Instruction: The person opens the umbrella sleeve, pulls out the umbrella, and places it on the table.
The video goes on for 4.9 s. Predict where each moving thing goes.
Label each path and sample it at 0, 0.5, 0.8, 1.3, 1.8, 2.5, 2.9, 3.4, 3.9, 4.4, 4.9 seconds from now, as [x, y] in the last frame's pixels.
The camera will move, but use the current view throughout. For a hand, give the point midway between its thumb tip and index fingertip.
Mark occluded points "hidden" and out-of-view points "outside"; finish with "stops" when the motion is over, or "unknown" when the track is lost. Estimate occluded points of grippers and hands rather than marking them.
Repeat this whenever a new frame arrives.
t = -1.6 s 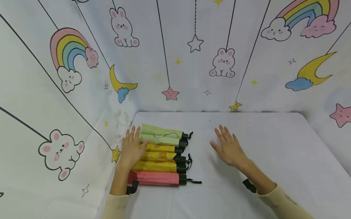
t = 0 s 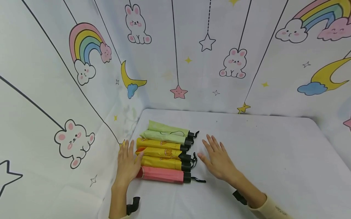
left hand: [138, 147] [132, 154] [131, 160] [132, 167] [131, 168] stops

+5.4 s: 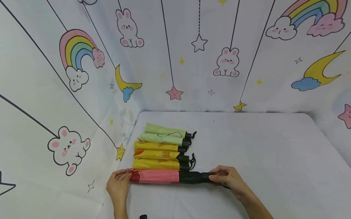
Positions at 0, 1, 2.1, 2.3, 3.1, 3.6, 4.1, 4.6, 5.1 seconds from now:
black and pink folded umbrella: [188, 178] [203, 180] [220, 183] [222, 184] stops
left hand: [129, 172] [128, 171] [128, 170] [128, 170] [127, 166] [127, 162] [130, 160] stops
right hand: [211, 177] [234, 179] [250, 184] [250, 185] [245, 172] [222, 160] [207, 160] [198, 165] [192, 170]

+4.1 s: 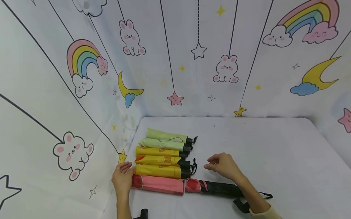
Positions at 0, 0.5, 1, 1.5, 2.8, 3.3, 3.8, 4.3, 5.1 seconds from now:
black and yellow folded umbrella: [185, 173] [185, 173] [185, 173] [184, 172] [180, 169] [181, 167] [181, 167] stops
right hand: [208, 165] [199, 169] [193, 174] [188, 173] [184, 168] [185, 167] [187, 166] [192, 165] [200, 164]

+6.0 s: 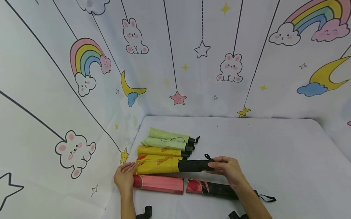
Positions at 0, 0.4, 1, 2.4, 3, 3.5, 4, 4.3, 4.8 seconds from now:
black and yellow folded umbrella: [188, 165] [190, 166] [197, 166] [216, 168] [223, 175] [221, 176] [220, 177] [217, 173] [217, 173]
right hand: [211, 164] [216, 163] [224, 164] [249, 168] [254, 174] [251, 175] [245, 173] [240, 169] [221, 157]

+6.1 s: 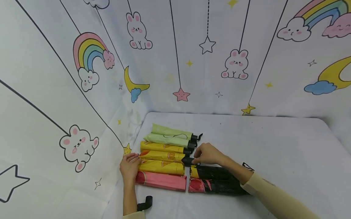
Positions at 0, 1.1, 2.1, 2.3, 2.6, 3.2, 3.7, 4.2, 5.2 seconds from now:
black and yellow folded umbrella: [187, 161] [186, 159] [185, 155] [185, 155] [186, 154] [189, 154] [192, 154] [197, 155] [214, 157]
right hand: [194, 162] [190, 162] [192, 155] [194, 154] [198, 154] [208, 153] [217, 153] [224, 154] [241, 155]

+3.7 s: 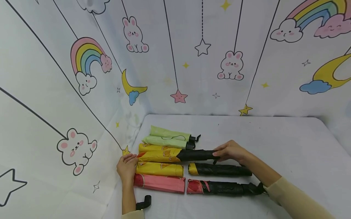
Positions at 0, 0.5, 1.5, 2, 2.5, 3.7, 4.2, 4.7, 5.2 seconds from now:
black and yellow folded umbrella: [190, 155] [195, 156] [212, 158] [221, 159] [221, 163] [219, 167] stops
left hand: [135, 156] [135, 157] [135, 157] [134, 157] [134, 157] [132, 154] [134, 151] [134, 148] [136, 147]
right hand: [214, 153] [222, 154] [238, 156] [249, 157] [248, 164] [239, 169] [219, 154] [200, 148] [193, 155]

